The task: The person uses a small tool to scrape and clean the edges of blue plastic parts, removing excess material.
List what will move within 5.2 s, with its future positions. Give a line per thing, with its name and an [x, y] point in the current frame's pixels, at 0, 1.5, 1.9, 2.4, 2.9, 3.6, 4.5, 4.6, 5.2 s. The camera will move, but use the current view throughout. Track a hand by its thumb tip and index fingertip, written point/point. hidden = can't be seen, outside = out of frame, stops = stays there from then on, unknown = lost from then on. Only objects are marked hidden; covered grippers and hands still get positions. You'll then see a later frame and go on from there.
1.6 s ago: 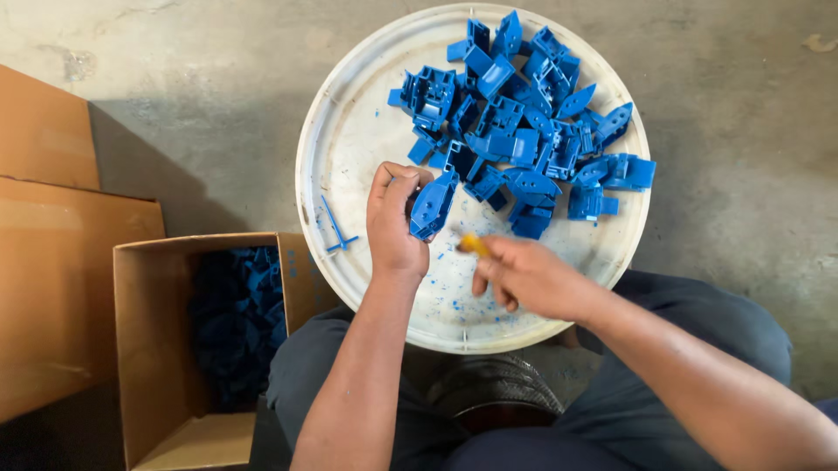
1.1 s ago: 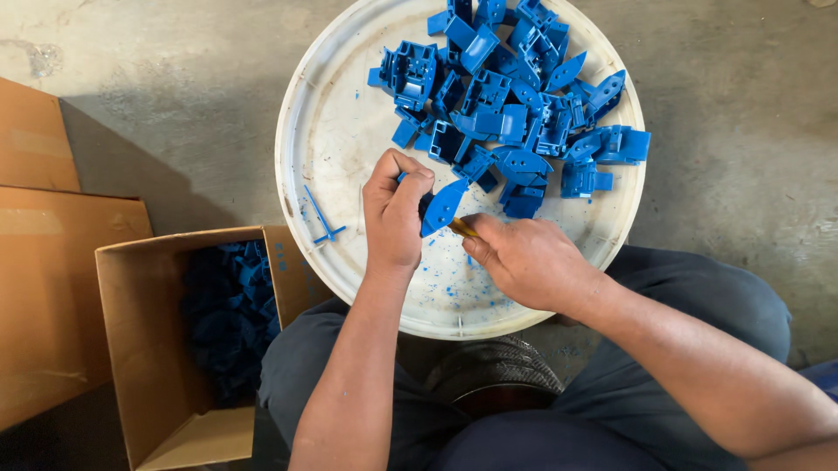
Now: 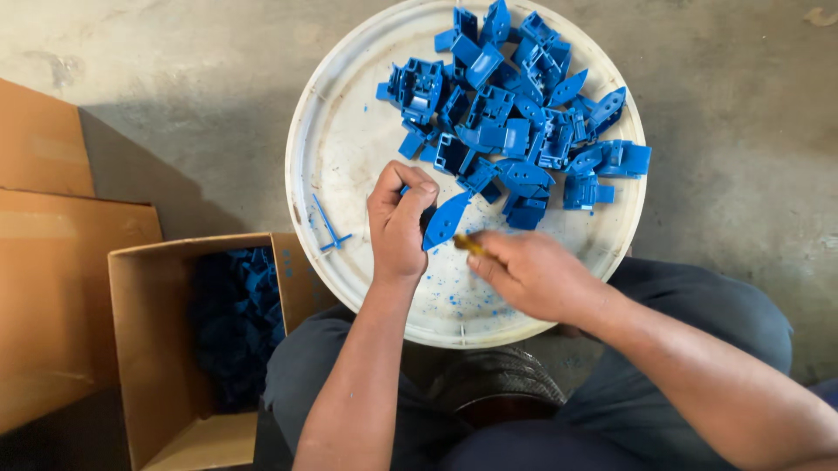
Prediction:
blue plastic housing part: [441, 220] [436, 212] [448, 195] [440, 213] [442, 214] [443, 214] [439, 213] [439, 210] [455, 218]
yellow utility knife: [471, 246] [482, 243] [493, 214] [478, 229] [470, 240] [481, 243] [469, 224] [465, 240] [509, 205]
left hand: [429, 188]/[422, 195] [420, 185]/[414, 188] [426, 182]/[424, 163] [426, 188]/[423, 192] [428, 191]/[422, 195] [427, 191]/[424, 197] [420, 188]/[417, 197] [421, 187]/[417, 197] [441, 184]/[446, 189]
right hand: [469, 261]/[470, 254] [474, 256]/[473, 242] [494, 221]/[477, 218] [481, 241]/[480, 240] [472, 251]/[477, 250] [480, 253]/[476, 241] [477, 247]/[472, 223] [475, 257]/[470, 229] [491, 212]/[491, 223]

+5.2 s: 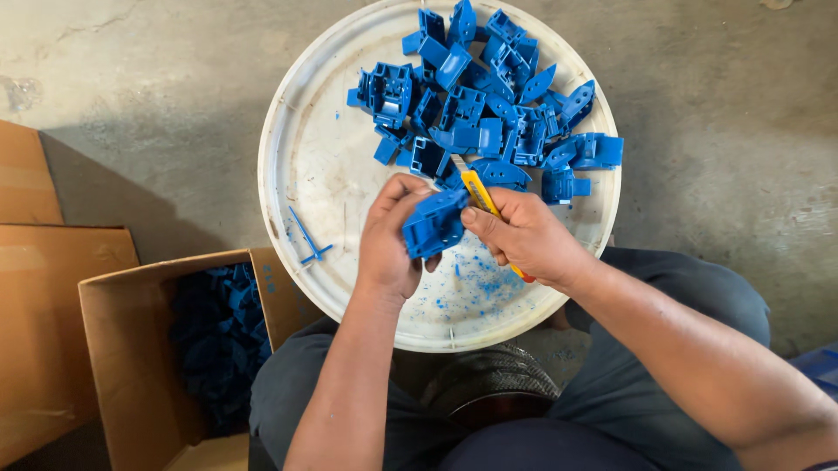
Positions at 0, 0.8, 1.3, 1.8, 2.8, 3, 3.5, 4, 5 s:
yellow utility knife: [486, 207] [471, 230] [470, 244] [463, 239] [463, 223] [463, 218] [475, 227] stops
left hand: [418, 189]/[423, 194] [473, 264]/[447, 213] [466, 269]/[457, 217] [466, 258]/[453, 217] [479, 230]/[446, 204] [483, 222]/[446, 200] [475, 246]/[449, 203] [479, 251]/[456, 208] [479, 248]/[453, 212]
right hand: [468, 215]/[469, 226] [484, 237]/[475, 216] [476, 253]/[471, 237] [471, 249]/[467, 225] [481, 233]/[472, 216] [484, 228]/[476, 209] [480, 239]/[475, 221] stops

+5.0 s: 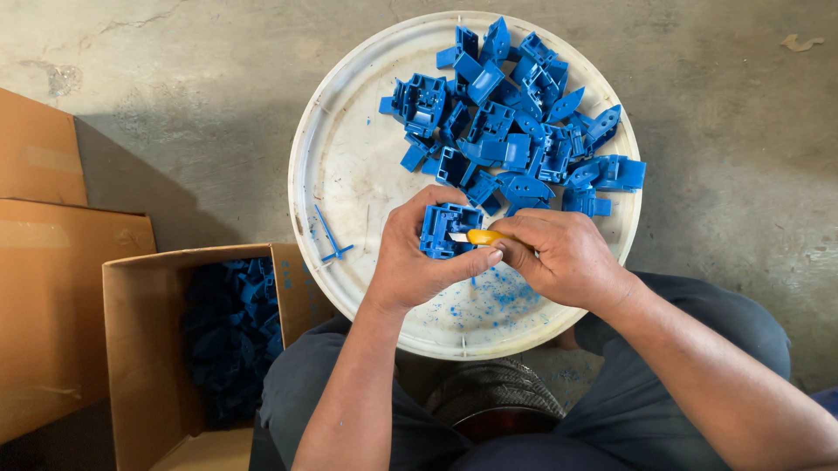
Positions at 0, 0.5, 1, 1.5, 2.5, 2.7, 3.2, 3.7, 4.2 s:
yellow utility knife: [487, 237] [482, 235] [481, 224] [488, 230] [484, 220] [492, 221] [481, 224] [477, 229] [490, 225]
left hand: [496, 257]/[472, 219] [493, 253]/[470, 219] [492, 240]/[462, 204] [479, 243]/[464, 206] [502, 234]/[467, 204] [502, 238]/[462, 202] [508, 243]/[465, 205] [499, 234]/[470, 207] [503, 240]/[467, 200]
right hand: [493, 248]/[489, 233] [492, 244]/[488, 229] [494, 230]/[490, 224] [498, 231]/[502, 233] [503, 231]/[490, 209] [506, 227]/[505, 231] [505, 236]/[499, 234] [495, 240]/[492, 241] [501, 233]/[498, 220]

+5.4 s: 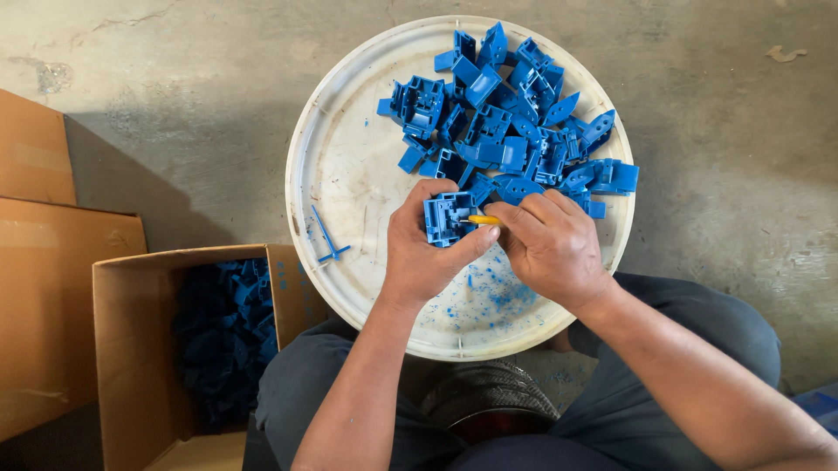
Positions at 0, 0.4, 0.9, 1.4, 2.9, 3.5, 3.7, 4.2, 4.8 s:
blue plastic housing part: [448, 218] [449, 224] [449, 229] [448, 229] [452, 235] [451, 233] [449, 227] stops
yellow utility knife: [486, 220] [480, 227] [479, 235] [481, 241] [488, 240] [484, 241] [482, 233] stops
left hand: [492, 235]/[463, 200] [486, 239]/[464, 204] [479, 254]/[468, 211] [480, 254]/[468, 211] [479, 270]/[474, 215] [482, 258]/[472, 211] [490, 250]/[469, 207] [485, 259]/[471, 211] [498, 257]/[467, 210]
right hand: [502, 228]/[489, 209] [491, 235]/[486, 226] [485, 244]/[481, 230] [489, 254]/[476, 231] [488, 256]/[488, 230] [491, 256]/[482, 229] [493, 249]/[483, 222] [489, 247]/[486, 227] [504, 255]/[488, 226]

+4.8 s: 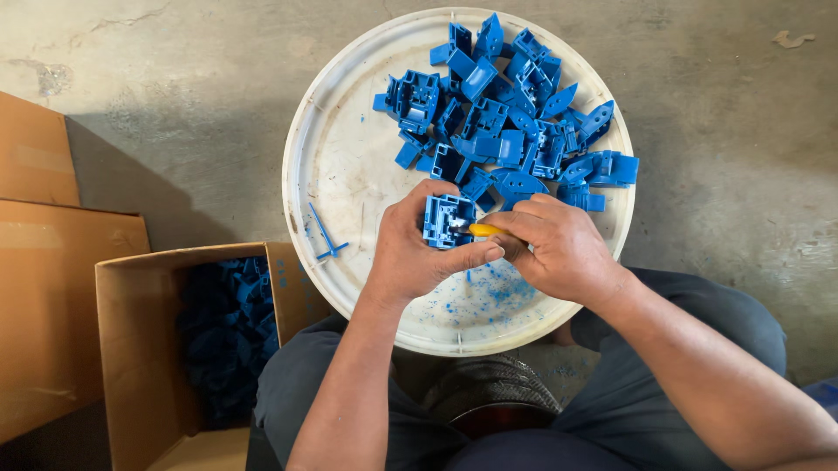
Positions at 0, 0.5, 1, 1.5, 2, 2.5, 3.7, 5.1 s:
blue plastic housing part: [448, 221] [448, 219] [449, 219] [449, 219] [448, 219] [448, 219] [448, 217] [452, 248]
yellow utility knife: [487, 230] [487, 230] [487, 230] [486, 230] [486, 230] [485, 230] [483, 227] [472, 222]
left hand: [498, 253]/[466, 206] [498, 251]/[466, 207] [500, 249]/[467, 207] [497, 249]/[466, 205] [498, 250]/[465, 206] [499, 248]/[465, 205] [498, 247]/[463, 202] [463, 262]/[456, 222]
right hand: [505, 250]/[488, 221] [500, 250]/[486, 223] [497, 250]/[486, 223] [495, 250]/[485, 222] [494, 250]/[486, 222] [491, 250]/[487, 221] [490, 249]/[485, 221] [461, 250]/[468, 205]

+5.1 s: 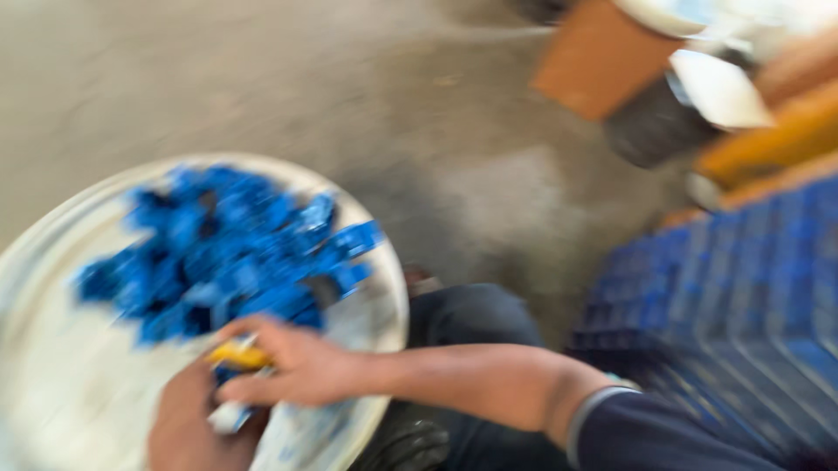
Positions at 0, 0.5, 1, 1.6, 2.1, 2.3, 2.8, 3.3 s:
blue plastic housing part: [230, 392] [276, 308] [200, 345] [190, 360] [230, 355] stops
yellow utility knife: [241, 355] [307, 288] [270, 303] [252, 331] [267, 329] [267, 331] [268, 332] [268, 340]
right hand: [237, 393]/[233, 337] [305, 322]/[289, 307] [293, 326]/[259, 299] [261, 334]/[251, 330] [236, 372]/[263, 333] [234, 369]/[270, 337] [234, 367]/[280, 337] [234, 367]/[284, 347]

